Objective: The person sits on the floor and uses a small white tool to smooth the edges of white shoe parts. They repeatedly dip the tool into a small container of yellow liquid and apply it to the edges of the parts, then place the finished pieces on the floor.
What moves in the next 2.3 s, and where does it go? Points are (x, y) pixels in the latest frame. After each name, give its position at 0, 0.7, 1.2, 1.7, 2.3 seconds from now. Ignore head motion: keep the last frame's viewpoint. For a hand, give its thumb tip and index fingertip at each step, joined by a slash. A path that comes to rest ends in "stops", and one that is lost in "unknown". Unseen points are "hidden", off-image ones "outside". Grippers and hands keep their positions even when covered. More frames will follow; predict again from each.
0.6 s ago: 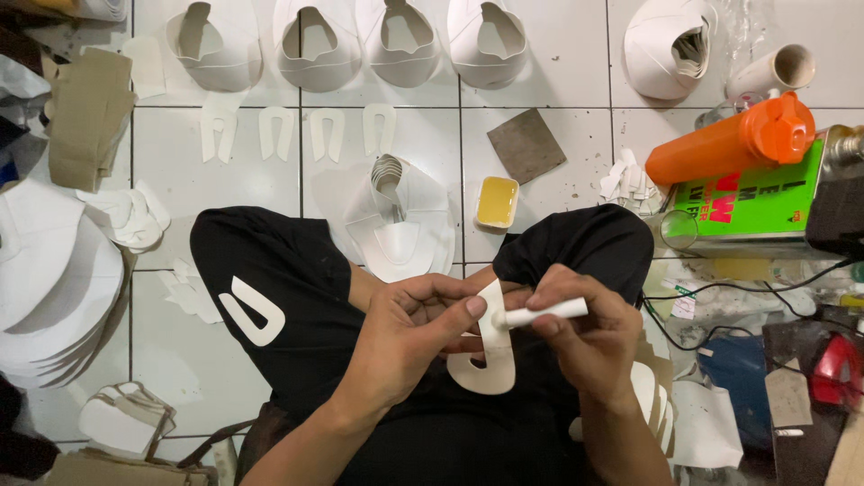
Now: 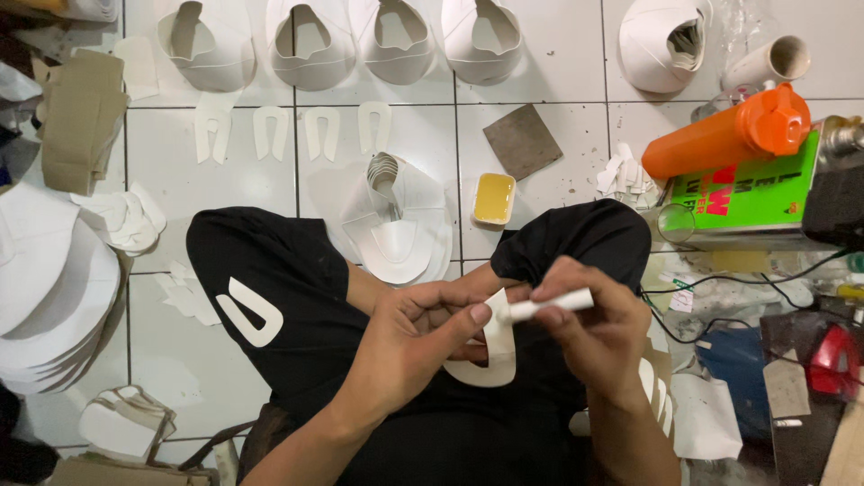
white U-shaped shoe part: (494, 346) (470, 306) (477, 302) (472, 300) (468, 329)
small white applicator stick: (548, 305) (528, 390) (513, 354) (503, 361) (540, 323)
left hand: (484, 314)/(494, 306) (455, 270)/(457, 266) (448, 280)/(462, 246) (456, 313)/(451, 277) (467, 330)/(468, 336)
right hand: (547, 310)/(544, 297) (527, 404)/(519, 388) (504, 363)/(501, 353) (490, 372)/(494, 363) (548, 334)/(534, 320)

